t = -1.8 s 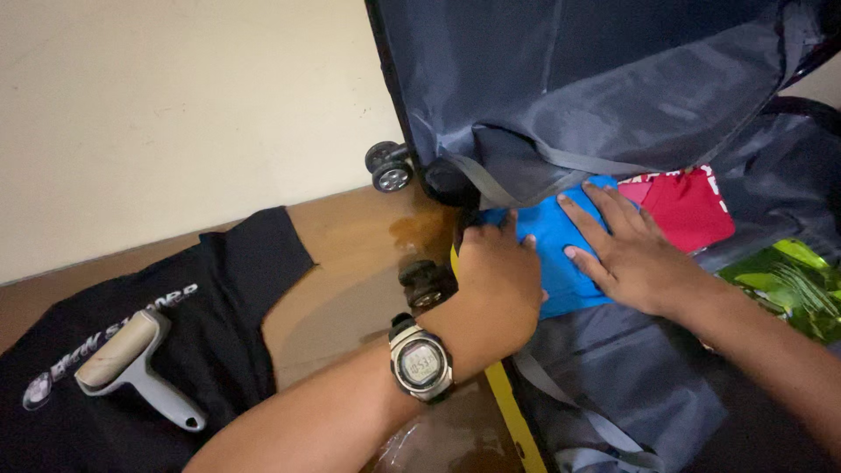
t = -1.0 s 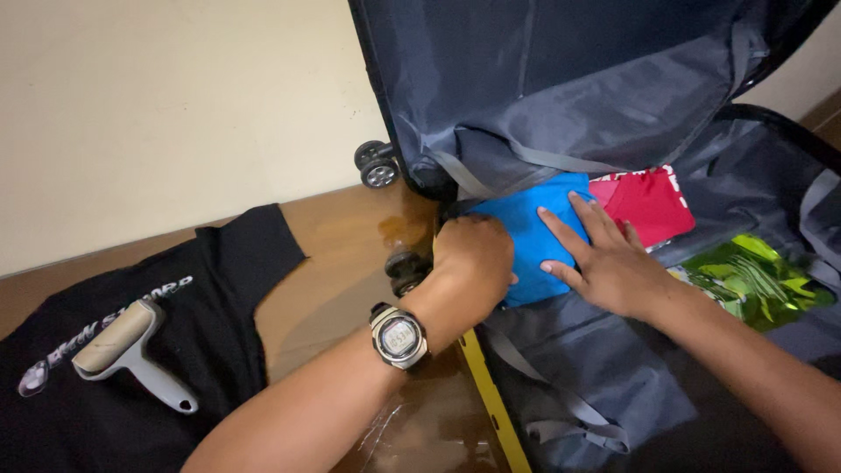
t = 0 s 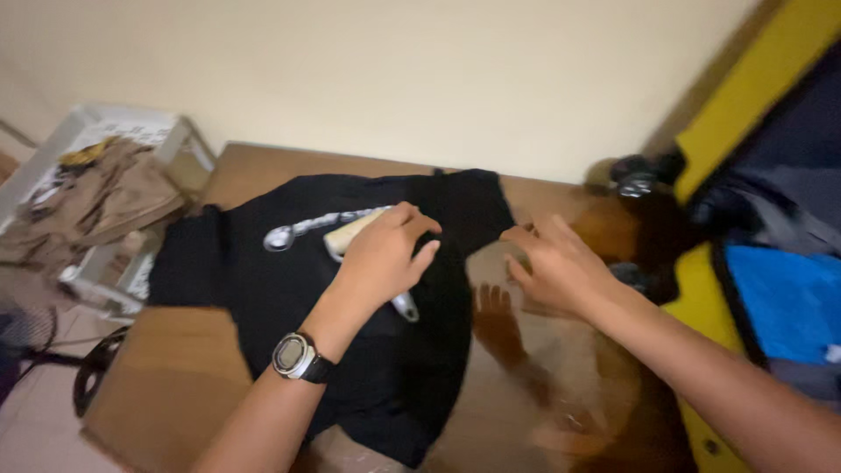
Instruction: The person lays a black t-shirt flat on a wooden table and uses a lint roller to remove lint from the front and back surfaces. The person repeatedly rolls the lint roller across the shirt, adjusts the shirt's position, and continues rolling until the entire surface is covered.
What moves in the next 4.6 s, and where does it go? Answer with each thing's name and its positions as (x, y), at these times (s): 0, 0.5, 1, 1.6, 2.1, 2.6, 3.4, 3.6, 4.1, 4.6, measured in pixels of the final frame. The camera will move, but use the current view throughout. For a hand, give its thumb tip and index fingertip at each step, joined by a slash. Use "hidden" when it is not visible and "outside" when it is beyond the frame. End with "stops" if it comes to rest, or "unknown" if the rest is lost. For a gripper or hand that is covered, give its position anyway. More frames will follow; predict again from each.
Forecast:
black BMW t-shirt: (361, 302) (372, 293) (397, 287) (434, 281) (435, 284) (435, 280) (438, 275) (438, 272) (439, 271) (437, 284)
left hand: (437, 243)/(436, 228) (324, 240)/(320, 215) (355, 237)/(358, 209) (406, 224)/(413, 197) (375, 231)/(366, 201) (377, 208)/(364, 184) (423, 219)/(439, 186) (423, 220)/(439, 186) (422, 215)/(432, 179) (365, 269)/(370, 240)
right hand: (510, 262)/(505, 236) (458, 229)/(451, 209) (491, 235)/(498, 211) (551, 244)/(556, 218) (549, 246)/(573, 214) (551, 237)/(579, 207) (508, 215)/(489, 186) (507, 203)/(491, 178) (533, 235)/(530, 209) (566, 294)/(575, 266)

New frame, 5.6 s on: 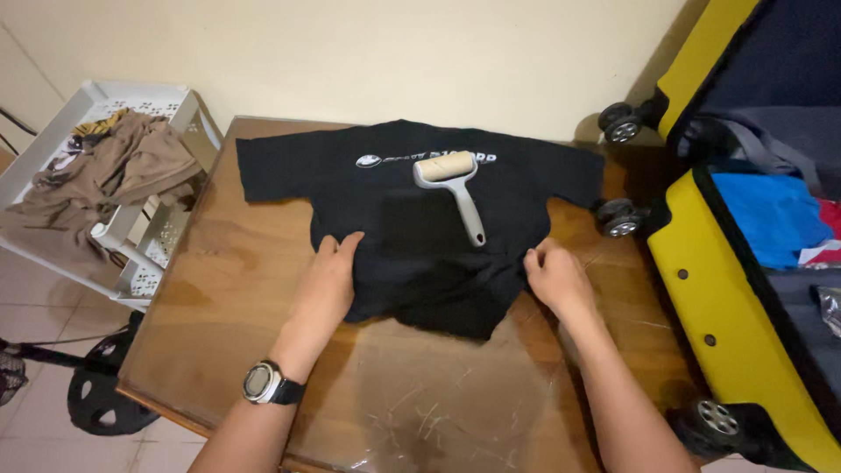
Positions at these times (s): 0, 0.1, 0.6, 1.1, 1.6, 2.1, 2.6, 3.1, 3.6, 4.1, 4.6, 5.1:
black BMW t-shirt: (431, 226) (428, 226) (436, 214) (447, 208) (437, 202) (438, 206) (440, 216) (442, 262) (437, 270) (440, 287) (430, 295) (433, 295)
left hand: (338, 273)/(356, 235) (334, 255)/(356, 223) (372, 256)/(328, 232) (346, 221)/(333, 197) (381, 239)/(352, 200) (356, 219)/(327, 190) (335, 266)/(319, 240) (325, 354)/(305, 300) (334, 268)/(326, 233) (305, 297)/(327, 259) (315, 261)/(300, 245) (303, 248)/(310, 232)
right hand: (528, 250)/(537, 255) (543, 237)/(550, 247) (537, 251)/(551, 249) (575, 210)/(573, 223) (521, 240)/(520, 226) (541, 228)/(538, 217) (555, 269)/(548, 244) (603, 374)/(578, 338) (561, 239)/(559, 219) (561, 272)/(574, 259) (545, 254)/(554, 232) (552, 252)/(549, 230)

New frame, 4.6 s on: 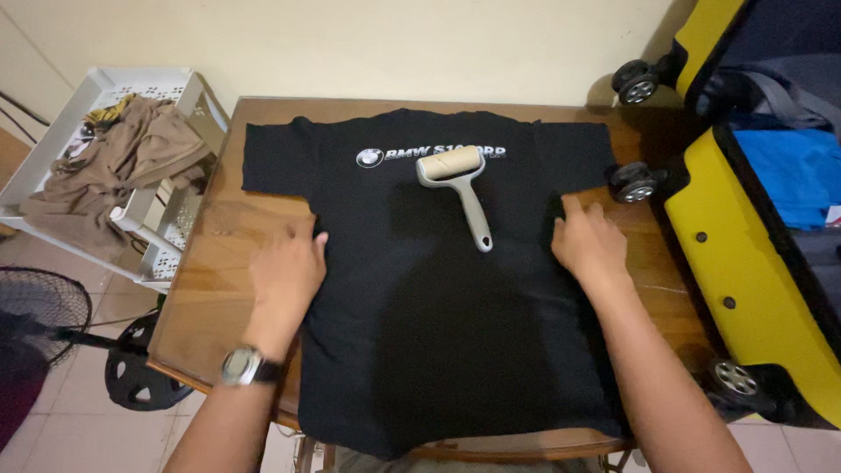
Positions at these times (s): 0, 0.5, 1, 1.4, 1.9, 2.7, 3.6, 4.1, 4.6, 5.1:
black BMW t-shirt: (440, 269) (444, 267) (441, 255) (441, 236) (444, 215) stops
gray-handled lint roller: (460, 184) (460, 184) (460, 184) (460, 184) (460, 184) (460, 184) (470, 147) (535, 151) (529, 124) (530, 100)
left hand: (323, 239)/(307, 223) (310, 226)/(316, 208) (320, 165)/(308, 140) (312, 167)/(284, 141) (391, 153)/(392, 125) (414, 136)/(426, 115) (420, 129)/(426, 112) (462, 135)/(467, 113) (472, 134)/(467, 107) (478, 136)/(468, 104)
right hand: (560, 223)/(569, 200) (567, 221)/(564, 197) (544, 156)/(543, 140) (537, 151)/(555, 129) (493, 149)/(484, 125) (482, 147)/(473, 124) (465, 193)/(481, 158) (530, 195)/(540, 165) (528, 161)/(533, 140) (527, 139)/(534, 113)

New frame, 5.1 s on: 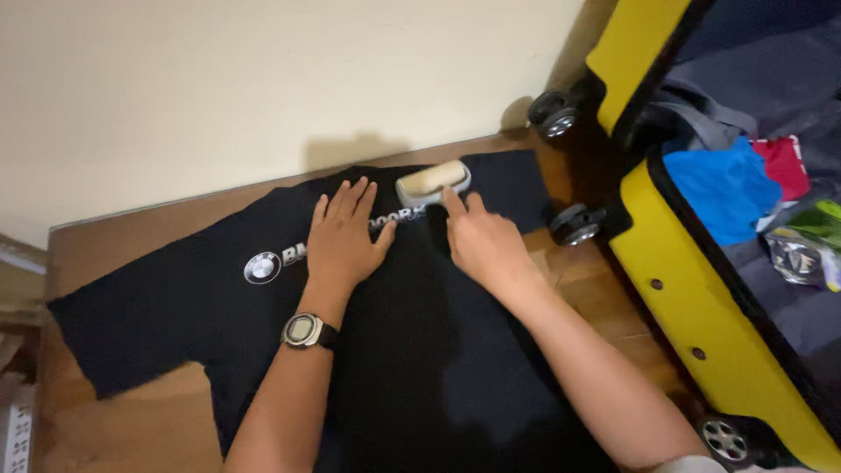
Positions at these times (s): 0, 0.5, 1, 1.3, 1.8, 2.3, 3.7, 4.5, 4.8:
gray-handled lint roller: (444, 198) (499, 273) (474, 178) (479, 178) (519, 247) (488, 170) (516, 203) (504, 163) (512, 184)
left hand: (392, 223)/(370, 184) (399, 222)/(377, 184) (407, 239)/(392, 199) (405, 240)/(390, 199) (407, 240)/(391, 201) (404, 238)/(388, 198) (465, 241)/(440, 193) stops
right hand: (451, 225)/(452, 189) (513, 306)/(515, 267) (477, 202)/(480, 168) (487, 205)/(489, 170) (535, 278)/(536, 240) (492, 199)/(498, 164) (516, 238)/(529, 199) (509, 190)/(517, 154) (516, 214)/(523, 177)

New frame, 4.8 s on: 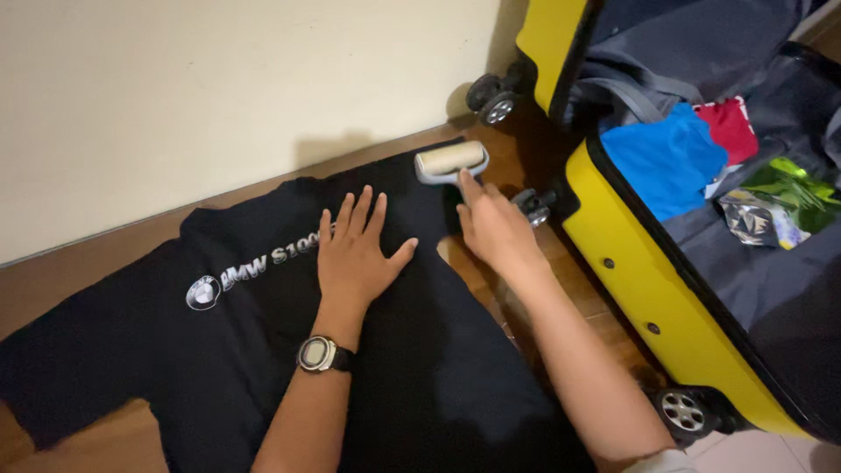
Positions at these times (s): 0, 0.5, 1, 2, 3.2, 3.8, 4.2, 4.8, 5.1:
gray-handled lint roller: (460, 179) (473, 229) (448, 159) (398, 237) (381, 295) (307, 212) (359, 280) (248, 267) (225, 248)
left hand: (414, 242)/(380, 195) (412, 244)/(379, 196) (415, 244)/(383, 197) (314, 233)/(291, 202) (260, 261)/(244, 234) (216, 295)/(181, 261) (214, 298)/(181, 265) (175, 326)/(148, 292) (170, 327)/(143, 292)
right hand: (464, 210)/(467, 171) (479, 262)/(483, 222) (454, 184)/(454, 149) (413, 262)/(403, 226) (399, 324)/(390, 285) (319, 237)/(314, 201) (378, 311)/(366, 270) (259, 293)/(249, 253) (225, 282)/(233, 244)

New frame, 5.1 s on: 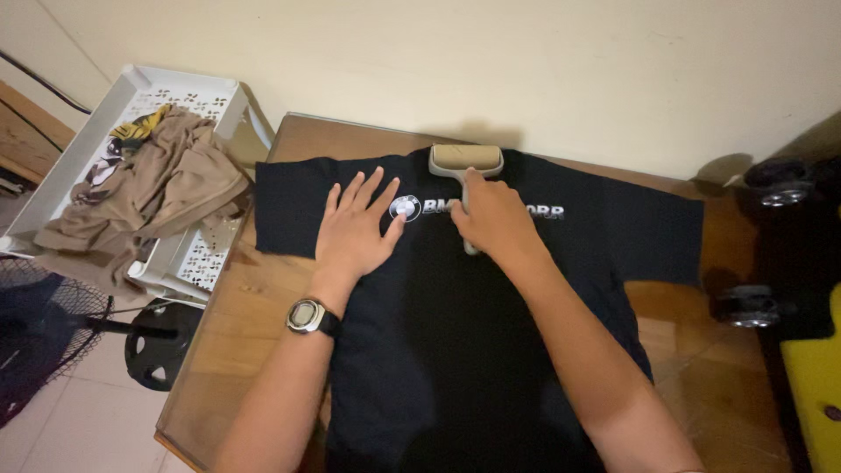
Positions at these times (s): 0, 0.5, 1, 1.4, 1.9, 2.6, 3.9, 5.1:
gray-handled lint roller: (467, 177) (491, 269) (435, 234) (410, 171) (424, 231) (415, 252) (350, 273) (317, 279)
left hand: (402, 216)/(395, 179) (403, 217)/(395, 180) (361, 224)/(344, 176) (357, 225)/(338, 184) (359, 223)/(342, 183) (433, 289)/(407, 241) (354, 305)/(335, 260) (324, 311)/(297, 267)
right hand: (454, 205)/(471, 177) (486, 306)/(494, 263) (430, 268)/(437, 229) (400, 200)/(414, 165) (421, 271)/(426, 222) (465, 234)/(457, 206) (414, 221)/(409, 188) (395, 230)/(395, 186)

